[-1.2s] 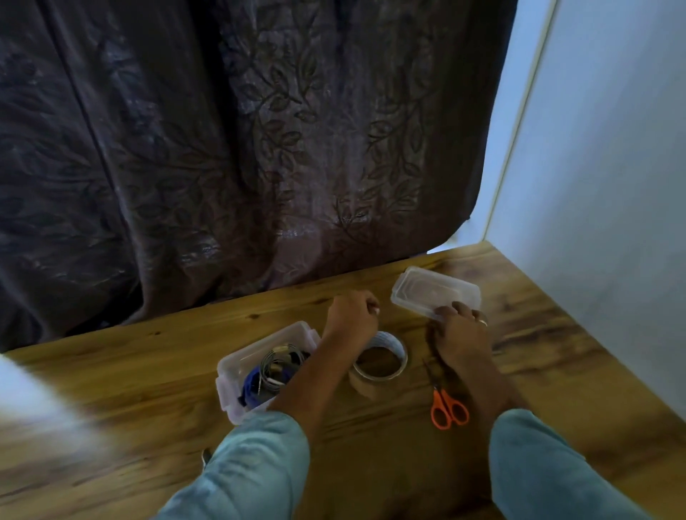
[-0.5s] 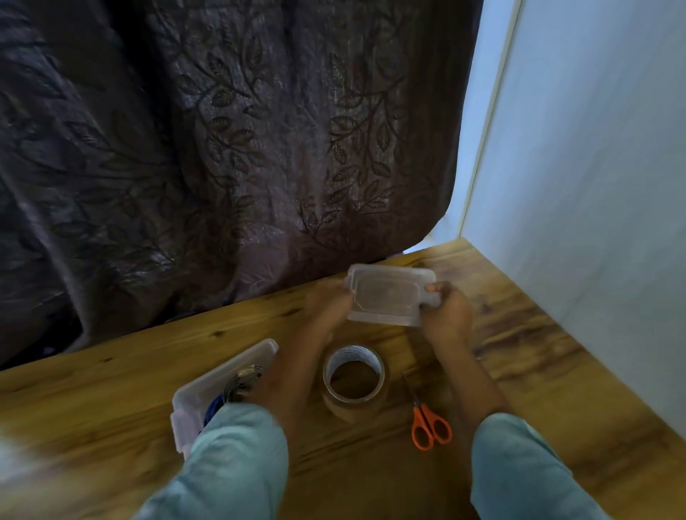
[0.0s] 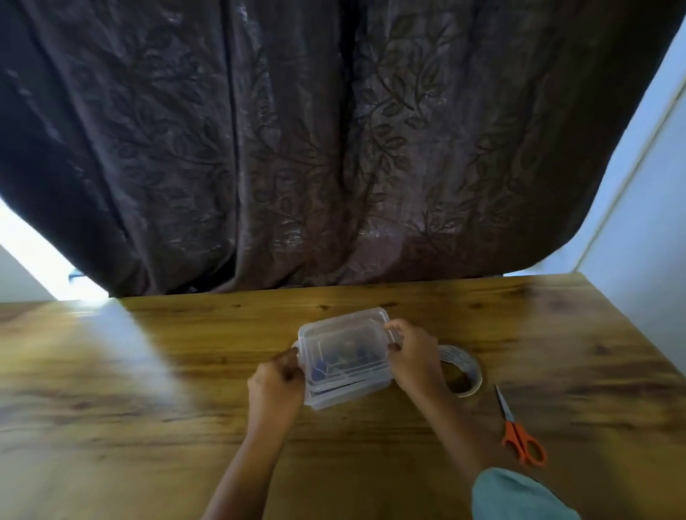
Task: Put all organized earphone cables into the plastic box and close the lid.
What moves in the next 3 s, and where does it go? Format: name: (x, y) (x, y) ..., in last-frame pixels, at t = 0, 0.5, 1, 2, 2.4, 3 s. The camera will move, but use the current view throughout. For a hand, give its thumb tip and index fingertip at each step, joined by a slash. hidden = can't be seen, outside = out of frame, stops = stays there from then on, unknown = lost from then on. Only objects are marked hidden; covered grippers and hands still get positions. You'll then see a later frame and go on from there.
clear plastic lid: (345, 345) (339, 355) (319, 369) (317, 376) (317, 374) (327, 347)
clear plastic box with earphone cables: (348, 375) (341, 381) (315, 397) (307, 402) (308, 402) (319, 372)
left hand: (303, 365)/(316, 357) (299, 377)/(296, 371) (275, 391)/(274, 382) (268, 397)/(270, 396) (263, 390)/(267, 401) (297, 361)/(284, 344)
right hand: (389, 340)/(384, 321) (374, 350)/(379, 320) (356, 363)/(366, 339) (354, 375)/(362, 374) (357, 369)/(360, 372) (360, 358)/(375, 351)

